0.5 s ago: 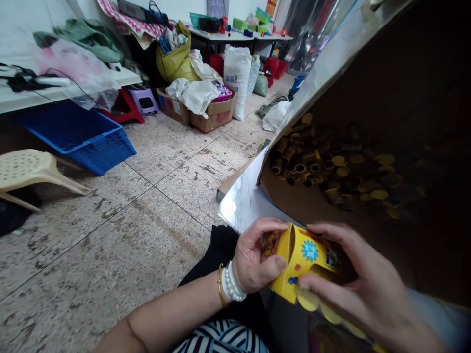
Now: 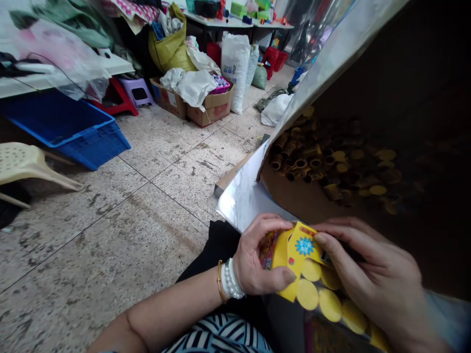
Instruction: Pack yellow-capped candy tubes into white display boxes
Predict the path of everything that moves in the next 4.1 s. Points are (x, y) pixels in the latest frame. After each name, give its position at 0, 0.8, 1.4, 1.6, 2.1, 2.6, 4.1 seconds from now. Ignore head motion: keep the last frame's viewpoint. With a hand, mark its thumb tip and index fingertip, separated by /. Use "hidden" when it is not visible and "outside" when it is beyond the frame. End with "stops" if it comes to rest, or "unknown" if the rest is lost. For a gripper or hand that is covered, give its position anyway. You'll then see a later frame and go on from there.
filled yellow candy display box: (316, 275) (311, 274) (302, 265) (312, 273) (318, 272) (318, 273) (323, 279)
left hand: (301, 290)/(293, 228) (296, 263)/(294, 223) (299, 247)/(293, 216) (292, 251)/(293, 221) (317, 316)/(302, 261) (305, 290)/(295, 233) (321, 226)/(290, 209)
right hand: (319, 238)/(312, 235) (302, 274)/(294, 244) (320, 295)/(302, 268) (303, 262)/(293, 230) (311, 248)/(307, 235) (313, 245)/(311, 234) outside/(365, 283)

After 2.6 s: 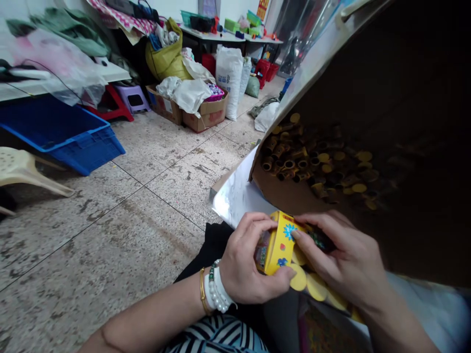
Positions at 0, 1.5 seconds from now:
filled yellow candy display box: (302, 257) (307, 265)
left hand: (291, 274)/(281, 222) (304, 216)/(279, 205)
right hand: (298, 234)/(296, 224) outside/(343, 266)

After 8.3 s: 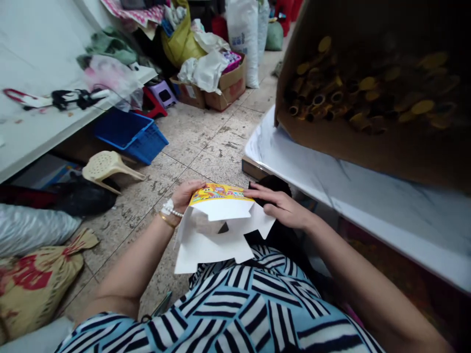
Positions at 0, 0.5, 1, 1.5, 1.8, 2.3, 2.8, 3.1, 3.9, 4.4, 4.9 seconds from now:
white and yellow windowed display box: (222, 224) (271, 240) (259, 221) (254, 216) (254, 218) (262, 223) (264, 220) (264, 223) (266, 228) (265, 228) (260, 228)
left hand: (212, 186)/(202, 191) (235, 184)/(235, 196) (241, 198)/(243, 204) (235, 193)/(235, 198) (239, 221)/(236, 216) (239, 220)/(215, 183) (251, 226)/(251, 195) (250, 209)/(237, 189) (252, 225)/(251, 200) (257, 236)/(243, 187) (254, 234)/(252, 217)
right hand: (261, 213)/(244, 196) (316, 248)/(287, 216) (299, 239)/(299, 202) (278, 227)/(287, 237) (280, 237)/(286, 245) (285, 236)/(327, 213) (280, 217)/(290, 197) (277, 218)/(284, 206) (285, 227)/(280, 218) (273, 225)/(269, 210) (272, 233)/(258, 209)

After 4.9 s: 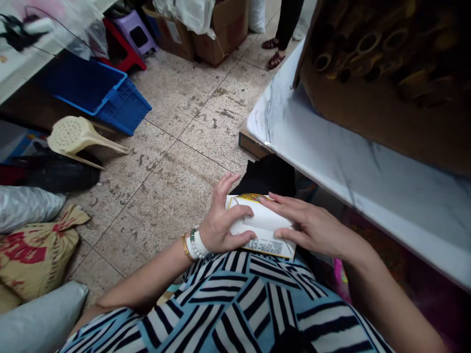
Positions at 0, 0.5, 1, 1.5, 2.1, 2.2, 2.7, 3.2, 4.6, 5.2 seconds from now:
white and yellow windowed display box: (261, 226) (271, 230) (261, 227) (270, 238) (289, 114) (331, 112) (302, 149) (236, 123) (274, 138) (309, 118)
left hand: (254, 232)/(252, 215) (261, 249)/(260, 232) (250, 212)/(255, 203) (207, 266)/(212, 271) (254, 149)/(253, 133) (292, 171)/(271, 115) unknown
right hand: (274, 230)/(259, 202) (274, 214)/(261, 208) (276, 207)/(272, 195) (333, 264)/(283, 186) (360, 157)/(467, 49) (354, 151)/(440, 75) (320, 155)/(331, 74) (271, 144)/(263, 97) (329, 155)/(300, 120) (443, 89)/(413, 99)

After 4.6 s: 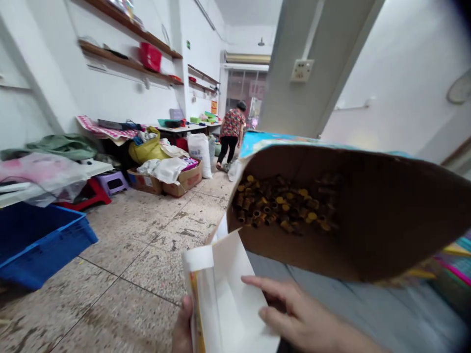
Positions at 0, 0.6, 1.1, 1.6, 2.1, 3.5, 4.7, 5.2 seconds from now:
white and yellow windowed display box: (228, 299) (246, 275) (257, 269) (258, 277) (266, 277) (259, 280) (262, 275) (265, 274)
yellow-capped candy tube: hidden (286, 241) (285, 252) (276, 290) hidden (272, 285) (275, 283) (277, 281)
yellow-capped candy tube: hidden hidden hidden (286, 247) (273, 267) (264, 270) (268, 267) (270, 267)
left hand: (192, 285)/(230, 276) (222, 260)/(243, 255) (237, 256)/(238, 244) (237, 258)/(239, 244) (249, 259)/(246, 243) (226, 253)/(240, 244) (229, 249)/(247, 248) (235, 244)/(259, 248)
right hand: (262, 309)/(242, 277) (302, 236)/(296, 240) (288, 255)/(279, 241) (295, 249)/(284, 247) (276, 277)/(268, 264) (283, 222)/(282, 218) (266, 226)/(268, 231) (283, 230)/(274, 226)

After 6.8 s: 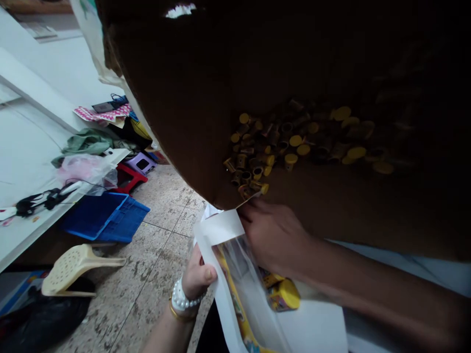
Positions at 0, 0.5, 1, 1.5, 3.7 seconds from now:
white and yellow windowed display box: (263, 292) (248, 301) (193, 339) (189, 345) (193, 292)
yellow-capped candy tube: (284, 295) (269, 306) outside hidden (214, 287)
yellow-capped candy tube: (272, 277) (256, 283) (197, 330) hidden (205, 267)
yellow-capped candy tube: hidden (243, 264) (190, 303) (194, 293) (194, 255)
yellow-capped candy tube: hidden (231, 247) (184, 280) (188, 273) (183, 243)
yellow-capped candy tube: hidden (221, 230) (179, 262) (182, 256) (172, 230)
yellow-capped candy tube: hidden hidden (244, 194) outside (207, 308)
left hand: (213, 271)/(224, 245) (200, 293)/(212, 259) (136, 320)/(151, 318) (141, 314)/(166, 292) (137, 288)/(156, 260)
right hand: (229, 235)/(231, 226) (234, 221)/(242, 215) (244, 205)/(245, 193) outside (221, 218)/(225, 213)

